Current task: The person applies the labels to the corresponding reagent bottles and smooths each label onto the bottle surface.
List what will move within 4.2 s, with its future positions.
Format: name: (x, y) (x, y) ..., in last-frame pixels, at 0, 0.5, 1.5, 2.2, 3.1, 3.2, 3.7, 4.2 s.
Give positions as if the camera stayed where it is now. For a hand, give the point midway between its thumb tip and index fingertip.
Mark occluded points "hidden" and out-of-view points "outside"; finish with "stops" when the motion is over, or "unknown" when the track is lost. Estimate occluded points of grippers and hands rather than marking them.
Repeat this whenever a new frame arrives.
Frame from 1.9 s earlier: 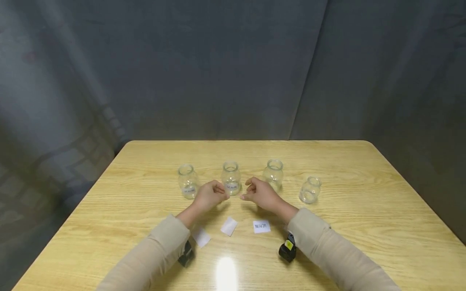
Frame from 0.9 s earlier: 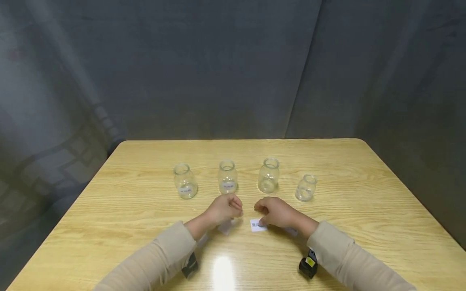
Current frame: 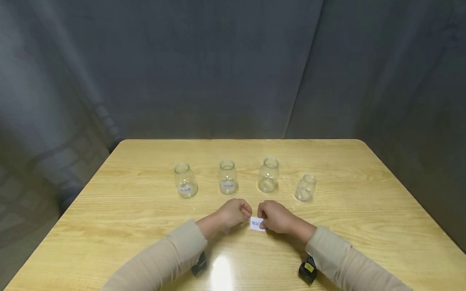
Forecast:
white printed label: (258, 224) (257, 222) (256, 192) (255, 192) (257, 198) (257, 199) (257, 204) (258, 205)
left hand: (253, 220) (255, 220) (252, 193) (253, 189) (252, 196) (252, 197) (252, 201) (252, 203)
right hand: (264, 225) (263, 220) (257, 197) (260, 190) (261, 195) (261, 196) (261, 201) (261, 202)

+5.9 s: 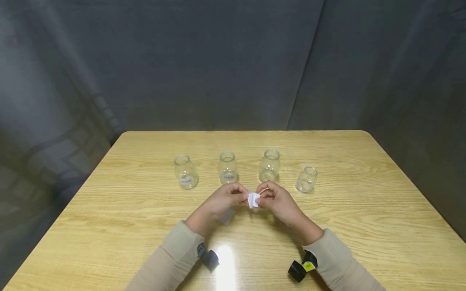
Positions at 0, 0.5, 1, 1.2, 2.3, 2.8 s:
white printed label: (256, 200) (258, 205) (261, 205) (263, 203) (268, 198) (268, 199)
glossy white label backing: (250, 200) (249, 202) (249, 201) (249, 200) (257, 223) (257, 223)
left hand: (250, 199) (248, 198) (246, 200) (246, 200) (260, 198) (266, 197)
right hand: (259, 200) (260, 206) (266, 209) (270, 207) (274, 196) (273, 196)

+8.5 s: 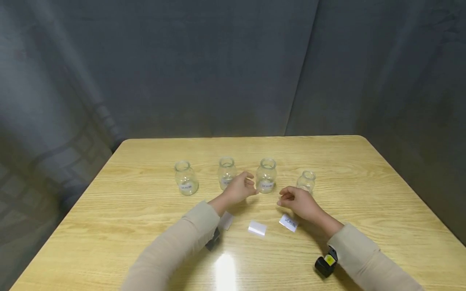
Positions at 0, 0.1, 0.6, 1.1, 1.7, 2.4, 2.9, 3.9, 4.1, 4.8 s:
white printed label: (288, 222) (288, 222) (288, 222) (287, 221) (287, 219) (284, 205) (282, 198) (280, 203) (280, 205) (277, 201)
left hand: (260, 186) (260, 188) (271, 202) (279, 213) (286, 217) (282, 203) (279, 195) (275, 201) stops
right hand: (283, 200) (285, 204) (293, 220) (294, 225) (294, 223) (288, 205) (286, 197) (283, 202) (283, 203) (288, 201)

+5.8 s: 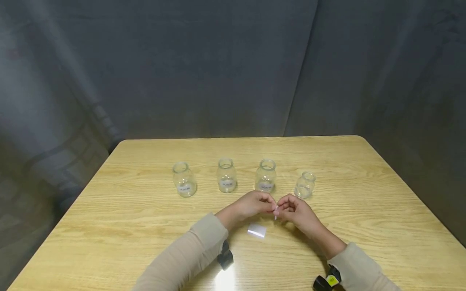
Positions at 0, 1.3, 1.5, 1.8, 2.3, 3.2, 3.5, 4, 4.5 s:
white printed label: (276, 212) (280, 218) (280, 217) (287, 206) (289, 203) (292, 204) (298, 201) (308, 199) (308, 195)
glossy white label backing: hidden (271, 212) (270, 211) (274, 206) (274, 216) (283, 230) stops
left hand: (280, 211) (272, 210) (273, 209) (273, 204) (278, 210) (291, 203) (296, 201) (306, 200) (306, 196)
right hand: (279, 212) (283, 221) (286, 221) (292, 208) (296, 204) (301, 203) (307, 201) (318, 198) (318, 194)

